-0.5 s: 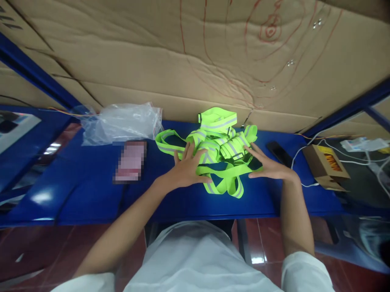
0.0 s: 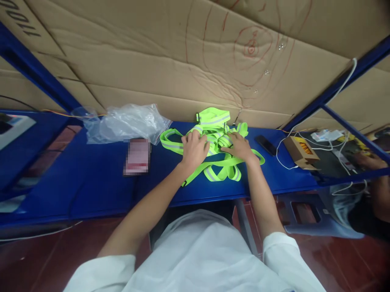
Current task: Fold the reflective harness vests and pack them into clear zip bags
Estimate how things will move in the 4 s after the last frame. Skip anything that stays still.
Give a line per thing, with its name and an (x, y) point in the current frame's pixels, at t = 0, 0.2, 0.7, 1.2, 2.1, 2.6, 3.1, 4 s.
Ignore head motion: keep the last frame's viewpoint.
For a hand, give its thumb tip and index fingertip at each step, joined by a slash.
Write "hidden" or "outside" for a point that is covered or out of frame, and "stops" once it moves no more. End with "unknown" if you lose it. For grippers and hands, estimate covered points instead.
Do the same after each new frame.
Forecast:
neon reflective harness vest with black buckle: (227, 140) (225, 138) (238, 138) (233, 134) (202, 137) (229, 138) (243, 152) (227, 153)
neon reflective harness vest: (202, 155) (201, 155) (202, 158) (201, 167) stops
left hand: (208, 143)/(205, 141) (211, 145)/(211, 144) (216, 150)/(218, 151) (220, 153)/(222, 139) unknown
right hand: (221, 147)/(226, 134) (226, 141)/(230, 133) (260, 128)/(256, 129) (251, 125)/(242, 127) (227, 144)/(230, 137) (263, 128)/(256, 122) unknown

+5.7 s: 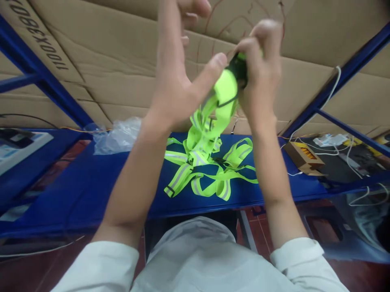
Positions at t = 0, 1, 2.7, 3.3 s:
neon reflective harness vest with black buckle: (213, 109) (209, 136) (208, 135) (204, 137)
left hand: (216, 62)/(213, 7) (207, 121)/(213, 111) (176, 100)/(173, 94) (187, 98)/(179, 92)
right hand: (242, 52)/(234, 52) (212, 116)/(214, 112) (259, 99)/(257, 96) (217, 106)/(223, 103)

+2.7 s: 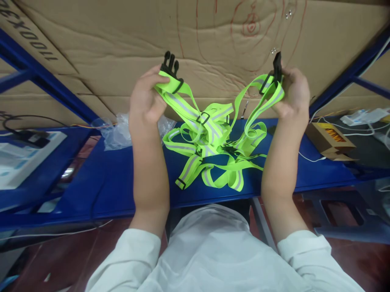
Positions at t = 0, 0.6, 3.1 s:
left hand: (175, 80)/(171, 74) (188, 76)/(178, 70) unknown
right hand: (281, 68)/(277, 64) (225, 84)/(233, 79) unknown

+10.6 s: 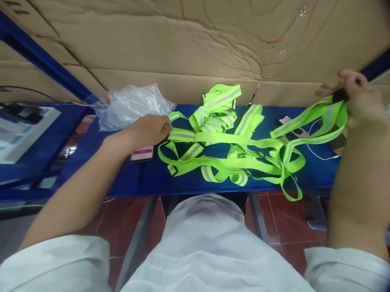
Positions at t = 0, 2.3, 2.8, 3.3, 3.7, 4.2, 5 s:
neon reflective harness vest with black buckle: (256, 144) hidden (222, 153) (221, 149) (221, 150) (221, 150) (225, 141)

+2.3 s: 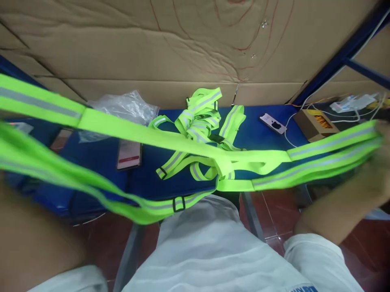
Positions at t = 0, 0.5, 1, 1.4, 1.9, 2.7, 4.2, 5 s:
neon reflective harness vest with black buckle: hidden (209, 152) (208, 148) (208, 150) (208, 149) (209, 140) (201, 112) (204, 114)

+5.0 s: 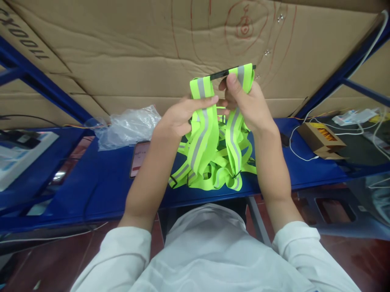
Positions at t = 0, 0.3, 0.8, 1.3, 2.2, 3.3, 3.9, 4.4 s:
neon reflective harness vest with black buckle: (218, 128) (210, 133) (208, 133) (210, 129) (217, 126) (214, 137) (217, 130) (218, 122)
left hand: (225, 100)/(218, 101) (219, 88)/(212, 101) (220, 106)/(216, 100) (222, 106)/(222, 89) (235, 114)/(233, 106) (230, 122)/(229, 110) (233, 133)/(232, 124) (234, 126)/(232, 119)
right hand: (224, 65)/(221, 93) (216, 87)/(208, 100) (205, 89)/(204, 88) (215, 82)/(209, 61) (229, 61)/(220, 63) (220, 99)/(213, 94) (228, 97)/(236, 109) (232, 83)/(240, 98)

